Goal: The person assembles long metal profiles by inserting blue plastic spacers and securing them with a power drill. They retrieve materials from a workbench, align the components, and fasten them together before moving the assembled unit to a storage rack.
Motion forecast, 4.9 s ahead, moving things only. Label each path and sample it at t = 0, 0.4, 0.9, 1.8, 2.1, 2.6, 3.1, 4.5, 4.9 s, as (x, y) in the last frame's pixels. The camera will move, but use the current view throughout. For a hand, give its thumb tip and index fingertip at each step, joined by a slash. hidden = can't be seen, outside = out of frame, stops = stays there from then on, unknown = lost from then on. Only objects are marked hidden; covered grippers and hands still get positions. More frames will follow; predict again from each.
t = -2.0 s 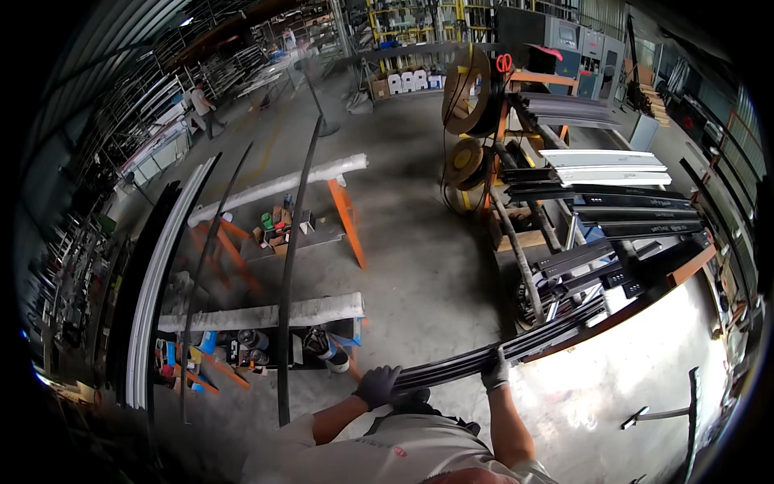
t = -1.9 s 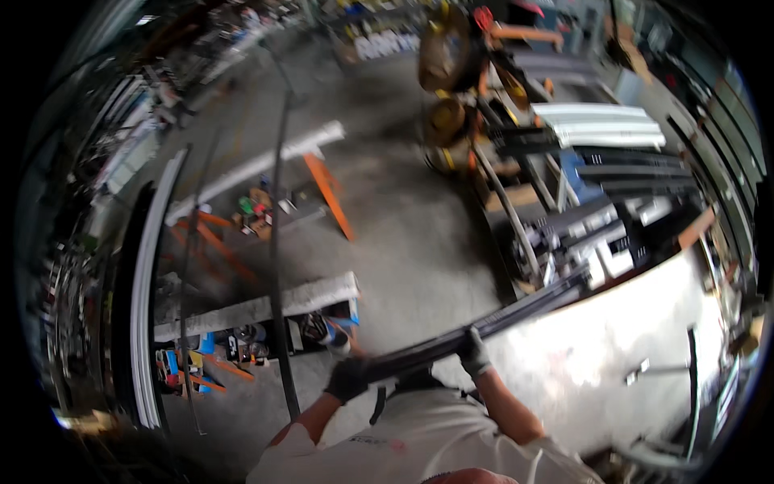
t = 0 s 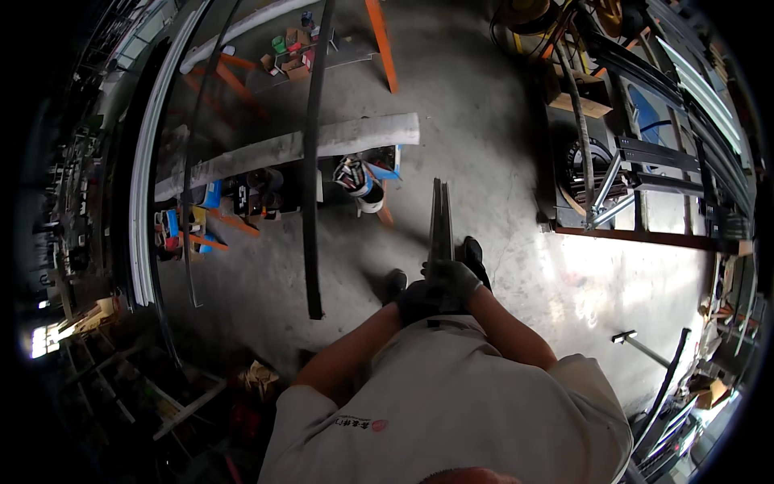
pair of dark metal profiles: (441, 250) (428, 282) (438, 347) (350, 311) (342, 293) (352, 253) (252, 269) (192, 389) (183, 381)
long black metal profiles: (158, 157) (158, 157) (158, 157) (158, 157) (158, 157) (158, 157) (158, 157) (140, 282) (137, 272)
left hand: (448, 299)/(454, 294) (425, 329)/(431, 329) (431, 321)/(442, 312) (339, 344)/(348, 329) (331, 329)/(341, 309) (348, 305)/(355, 294) (280, 303)/(278, 287) (192, 388)/(192, 383) (171, 378)/(171, 372)
right hand: (437, 259)/(425, 264) (424, 301)/(416, 292) (400, 417)/(411, 399) (343, 423)/(359, 416) (336, 409)/(352, 400) (368, 392)/(377, 384) (337, 338)/(340, 324) (202, 339)/(193, 345) (202, 335)/(193, 340)

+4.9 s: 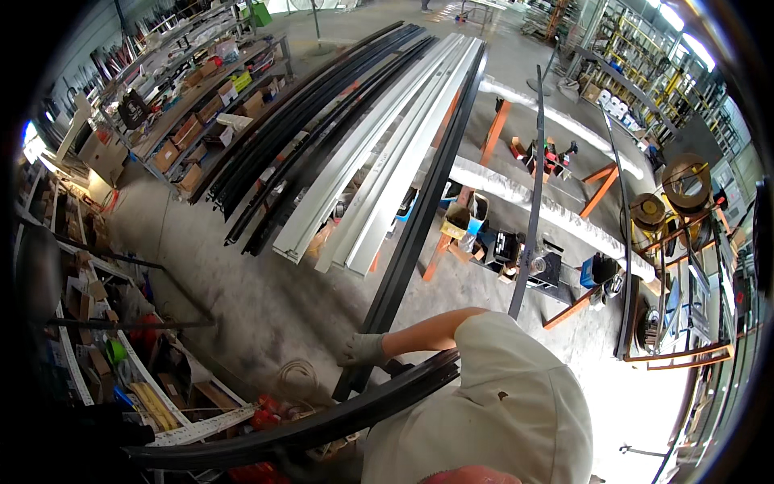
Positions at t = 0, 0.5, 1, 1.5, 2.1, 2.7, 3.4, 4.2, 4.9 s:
pair of dark metal profiles: (308, 432) (285, 433) (276, 418) (245, 394) (155, 329) (127, 239) (135, 180) (167, 135) (169, 138)
long black metal profiles: (429, 202) (425, 191) (436, 169) (422, 180) (397, 166) (465, 127) (500, 109) (500, 109) hidden
left hand: (267, 414)/(262, 401) (261, 417)/(258, 402) (252, 418)/(254, 400) (220, 405)/(216, 396) (167, 331)/(165, 325) (143, 230)/(147, 230) (139, 178)/(141, 178) (158, 135)/(161, 138) (161, 141)/(164, 145)
right hand: (370, 362)/(340, 363) (367, 330)/(348, 328) (387, 285)/(372, 286) (375, 330)/(366, 318) (380, 325)/(378, 320) (168, 235)/(160, 201) (149, 179)/(146, 161) (163, 117)/(163, 108) (199, 100)/(202, 96)

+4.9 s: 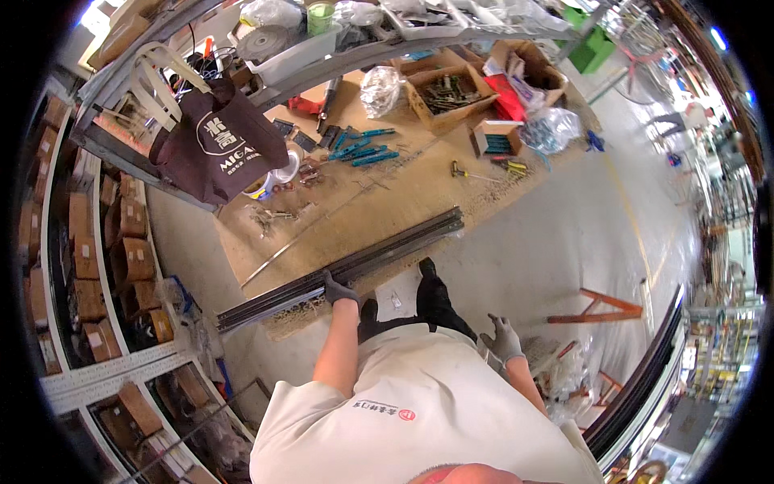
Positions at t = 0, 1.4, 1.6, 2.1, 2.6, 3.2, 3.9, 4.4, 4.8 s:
pair of dark metal profiles: (345, 270) (368, 254) stops
blue plastic roller insert: (377, 132) (377, 132) (377, 132) (367, 140) (388, 159) (423, 205) (452, 213) (441, 222) (430, 233)
left hand: (323, 269)/(326, 269) (349, 304)/(353, 320) (354, 315)/(357, 329) (388, 352)/(392, 361) (376, 339)/(377, 345) (417, 202)/(412, 197) (423, 211)/(427, 195) (424, 220)/(426, 201) (426, 236)/(423, 227)
right hand: (483, 336)/(491, 314) (491, 159)/(490, 153) (490, 150)/(492, 143) (384, 143)/(380, 134) (404, 167)/(405, 167) (454, 206)/(448, 202) (492, 204)/(491, 188) (478, 216)/(476, 199) (460, 232)/(457, 219)

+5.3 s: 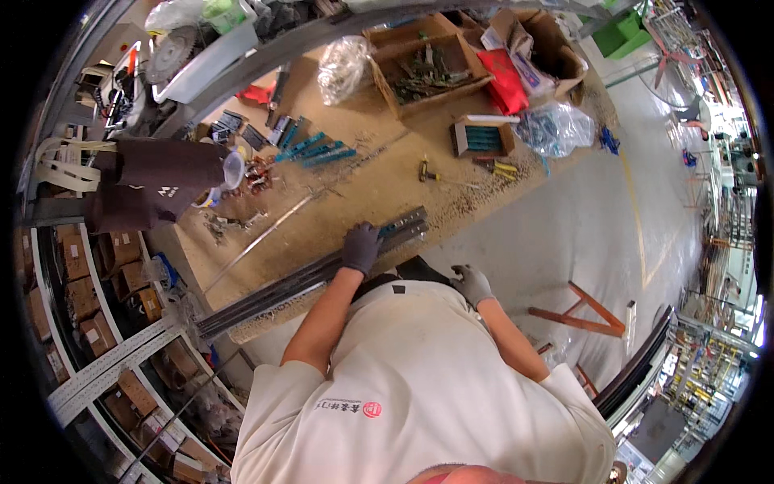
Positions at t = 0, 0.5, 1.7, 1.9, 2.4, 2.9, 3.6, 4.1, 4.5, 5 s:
blue plastic roller insert: (301, 146) (306, 143) (402, 226) (397, 248) (390, 243) (385, 246) stops
blue plastic roller insert: (329, 157) (329, 157) (329, 157) (329, 157) (329, 157) (329, 157) (338, 158) (398, 161) (437, 190) (426, 213)
blue plastic roller insert: (321, 150) (321, 150) (321, 150) (321, 150) (321, 150) (321, 150) (328, 151) (375, 153) (321, 197) (309, 221)
left hand: (381, 241)/(376, 231) (300, 154)/(300, 147) (395, 239)/(395, 234) (384, 260)/(379, 248) (376, 263)/(367, 253) (338, 192)/(330, 186) (323, 166)/(315, 150) (369, 180)/(353, 153) (356, 210)/(341, 188) (354, 234)/(348, 211)
right hand: (451, 278)/(453, 266) (477, 299)/(480, 293) (418, 220)/(418, 211) (420, 240)/(422, 240) (426, 243)/(427, 234) (429, 251)/(429, 244) (453, 275)/(455, 268) (426, 206)/(424, 193) (461, 201)/(445, 169) (472, 225)/(435, 191)

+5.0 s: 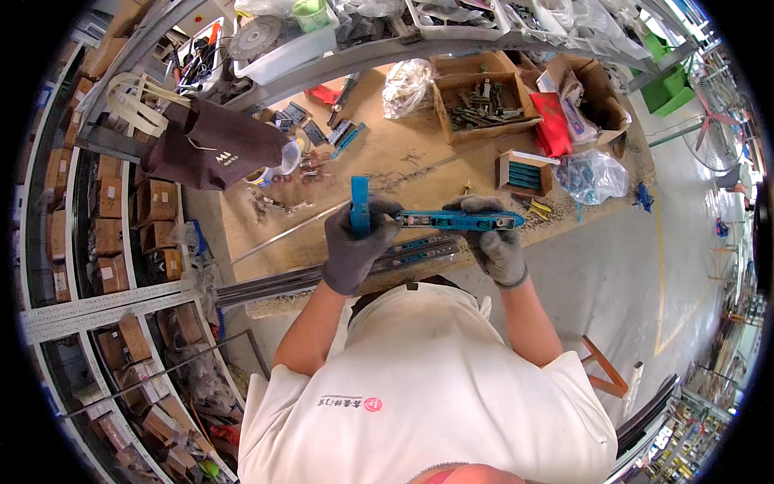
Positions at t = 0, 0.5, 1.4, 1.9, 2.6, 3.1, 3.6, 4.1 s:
blue plastic roller insert: (457, 220) (456, 220) (444, 213) (382, 251) (263, 274) (254, 279) (257, 290) (257, 290)
blue plastic roller insert: (360, 206) (366, 198) (370, 178) (331, 245) (261, 303) (253, 297) (265, 298) (265, 291)
left hand: (395, 226)/(394, 206) (399, 215)/(399, 199) (399, 202)/(398, 188) (341, 258)/(340, 253) (259, 306)/(263, 303) (249, 300)/(253, 295) stops
right hand: (493, 234)/(468, 203) (501, 228)/(483, 219) (483, 236)/(474, 221) (409, 258)/(407, 256) (267, 275)/(276, 273) (257, 286)/(264, 273) (261, 293)/(265, 290) (263, 291)/(268, 288)

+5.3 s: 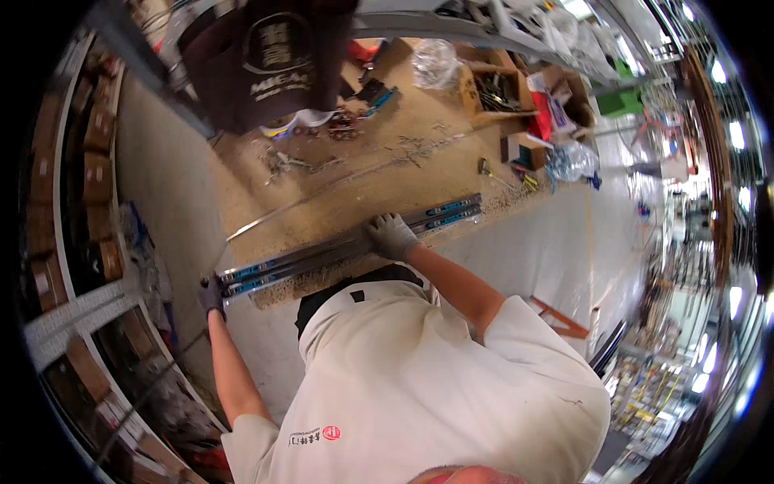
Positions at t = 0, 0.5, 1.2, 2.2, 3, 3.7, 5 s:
pair of dark metal profiles: (348, 246) (364, 241) (387, 235) stops
yellow and black T-handle hex key: (490, 172) (490, 172) (485, 175) (497, 193) (501, 195) (487, 178) (478, 206)
left hand: (210, 273)/(208, 276) (221, 272)/(214, 277) (439, 242)/(453, 224) (449, 230)/(459, 206) (425, 243)/(420, 211) (431, 235)/(439, 213) (433, 235)/(443, 213)
right hand: (374, 243)/(366, 222) (396, 240)/(387, 222) (485, 183)/(492, 171) (509, 183)/(504, 184) (481, 208)/(482, 204) (484, 208)/(484, 202) (468, 212)/(474, 210)

